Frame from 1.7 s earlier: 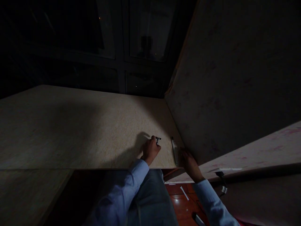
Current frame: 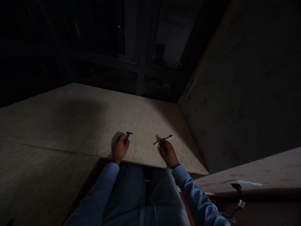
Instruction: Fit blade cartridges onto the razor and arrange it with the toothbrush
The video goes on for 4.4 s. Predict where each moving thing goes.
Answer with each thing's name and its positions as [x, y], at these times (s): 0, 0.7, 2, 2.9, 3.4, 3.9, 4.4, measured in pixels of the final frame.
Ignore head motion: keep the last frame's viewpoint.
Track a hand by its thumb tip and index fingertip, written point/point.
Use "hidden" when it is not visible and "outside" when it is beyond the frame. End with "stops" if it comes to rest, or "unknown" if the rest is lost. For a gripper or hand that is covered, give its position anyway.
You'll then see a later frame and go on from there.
white toothbrush: [163, 139] [162, 138] [154, 143] stops
left hand: [127, 139]/[127, 136] [127, 140]/[127, 138] [127, 139]/[127, 137] [125, 141]/[127, 139] [125, 141]/[127, 140] [125, 141]/[126, 139] [152, 145]/[151, 140]
right hand: [160, 149]/[162, 139] [160, 149]/[157, 141] [158, 153]/[151, 147] [159, 152]/[158, 143] [159, 152]/[158, 143] [160, 151]/[159, 143] [162, 151]/[162, 142]

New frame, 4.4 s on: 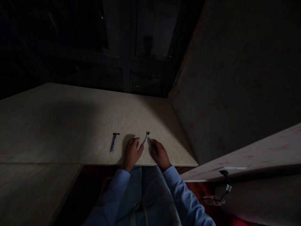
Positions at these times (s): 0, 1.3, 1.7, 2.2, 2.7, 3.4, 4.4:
white toothbrush: [144, 142] [138, 140] [138, 140] [138, 139] [136, 139] [133, 139] [133, 139]
dark teal blade cartridge: hidden [153, 148] [153, 148] hidden hidden hidden [145, 144]
clear plastic cartridge case: hidden hidden hidden [146, 135] [144, 141] stops
right hand: [153, 149]/[152, 140] [179, 144]/[179, 138] [174, 145]/[171, 143] [149, 142]/[147, 137] [149, 148]/[147, 138] [147, 143]/[148, 140] [146, 147]/[146, 141]

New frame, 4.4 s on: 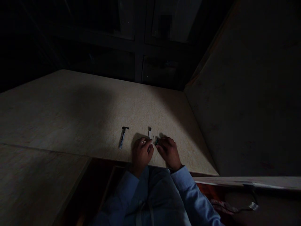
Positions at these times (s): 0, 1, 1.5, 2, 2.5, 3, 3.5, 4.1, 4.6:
silver and black razor handle: [122, 138] [122, 138] [122, 138] [122, 138] [124, 133] [137, 132] [137, 137] stops
black blade cartridge with green strip: [126, 127] [126, 127] [126, 127] [126, 127] [128, 127] [140, 121] [143, 128] stops
left hand: [151, 145]/[152, 141] [147, 145]/[149, 140] [146, 143]/[149, 140] [138, 142]/[141, 139] [126, 134]/[126, 135] [139, 129]/[140, 127] [139, 129]/[142, 132] stops
right hand: [157, 146]/[158, 139] [153, 147]/[157, 139] [165, 142]/[163, 141] [165, 142]/[163, 142] [163, 144]/[161, 144] [162, 144]/[160, 145] [162, 144]/[160, 145] [162, 144]/[161, 144] [157, 148]/[156, 145]

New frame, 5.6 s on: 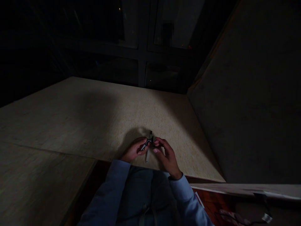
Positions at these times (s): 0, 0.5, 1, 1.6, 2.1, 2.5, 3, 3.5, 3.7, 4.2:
silver and black razor handle: [145, 146] [145, 147] [146, 148] [147, 152] [148, 148] [168, 156] [173, 155] [171, 155] [172, 156] [176, 160]
black blade cartridge with green strip: [153, 141] [153, 142] [155, 145] [159, 148] [172, 153] [190, 156] [194, 158] [192, 155] [191, 155] [183, 155]
left hand: [147, 139]/[147, 146] [148, 140]/[147, 149] [150, 143]/[146, 151] [150, 148]/[149, 154] [148, 145]/[147, 149] [172, 150]/[169, 150] [175, 151]/[174, 150] [170, 150]/[168, 152] [170, 151]/[169, 149] [179, 156]/[176, 155]
right hand: [155, 150]/[155, 139] [153, 148]/[153, 141] [153, 151]/[155, 143] [157, 154]/[159, 145] [170, 159]/[172, 151] [185, 161]/[189, 153] [191, 163]/[192, 155] [189, 161]/[192, 153] [188, 161]/[191, 152] [181, 162]/[180, 151]

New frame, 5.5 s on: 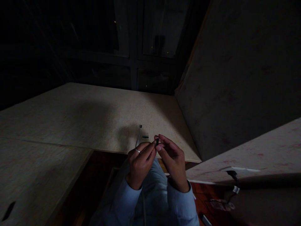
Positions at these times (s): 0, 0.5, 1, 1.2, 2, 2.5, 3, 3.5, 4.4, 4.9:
white toothbrush: [138, 137] [138, 137] [138, 137] [138, 137] [138, 137] [138, 137] [133, 138] [138, 136] [148, 142] [148, 142]
black blade cartridge with green strip: [157, 142] [159, 143] [160, 149] [159, 150] [160, 142] [162, 138] [159, 139] [163, 137] [159, 137] [158, 137]
left hand: [154, 147]/[159, 143] [152, 144]/[153, 139] [155, 150]/[160, 145] [155, 150]/[159, 146] [152, 145]/[154, 140] [137, 140]/[138, 138] [131, 142]/[132, 141] [138, 142]/[139, 136] [149, 141]/[150, 148] [149, 140]/[151, 147]
right hand: [157, 147]/[158, 136] [164, 144]/[157, 137] [165, 147]/[156, 139] [163, 149]/[156, 141] [163, 143]/[160, 137] [164, 140]/[162, 135] [162, 140]/[160, 135] [166, 137]/[164, 134] [159, 140]/[160, 133] [159, 140]/[160, 132]

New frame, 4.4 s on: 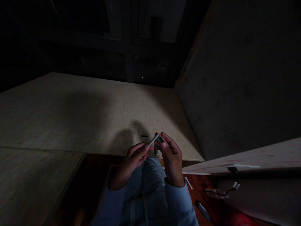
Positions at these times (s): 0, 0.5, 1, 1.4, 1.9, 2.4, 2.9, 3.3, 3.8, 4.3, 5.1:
white toothbrush: [149, 146] [149, 145] [151, 149] [148, 145] [147, 142] [147, 144] [138, 150] [131, 151] [126, 152] [133, 154] [147, 155]
black blade cartridge with green strip: [161, 139] [160, 139] [161, 138] [160, 140] [160, 140] [160, 140] [155, 143] [150, 146] [145, 149] [148, 156] [163, 147]
left hand: [150, 146]/[151, 151] [150, 145]/[152, 150] [151, 148]/[155, 153] [149, 146]/[153, 150] [150, 145]/[153, 146] [150, 145]/[152, 148] [151, 148]/[150, 150] [146, 148]/[144, 153] [141, 144]/[139, 153] [145, 147]/[147, 154] [147, 149]/[153, 162]
right hand: [162, 144]/[162, 135] [162, 143]/[162, 133] [162, 143]/[162, 133] [161, 143]/[161, 134] [163, 143]/[160, 133] [164, 144]/[160, 134] [154, 150]/[157, 137] [148, 152]/[150, 141] [149, 154]/[148, 148] [147, 162]/[147, 148] [162, 155]/[163, 142]

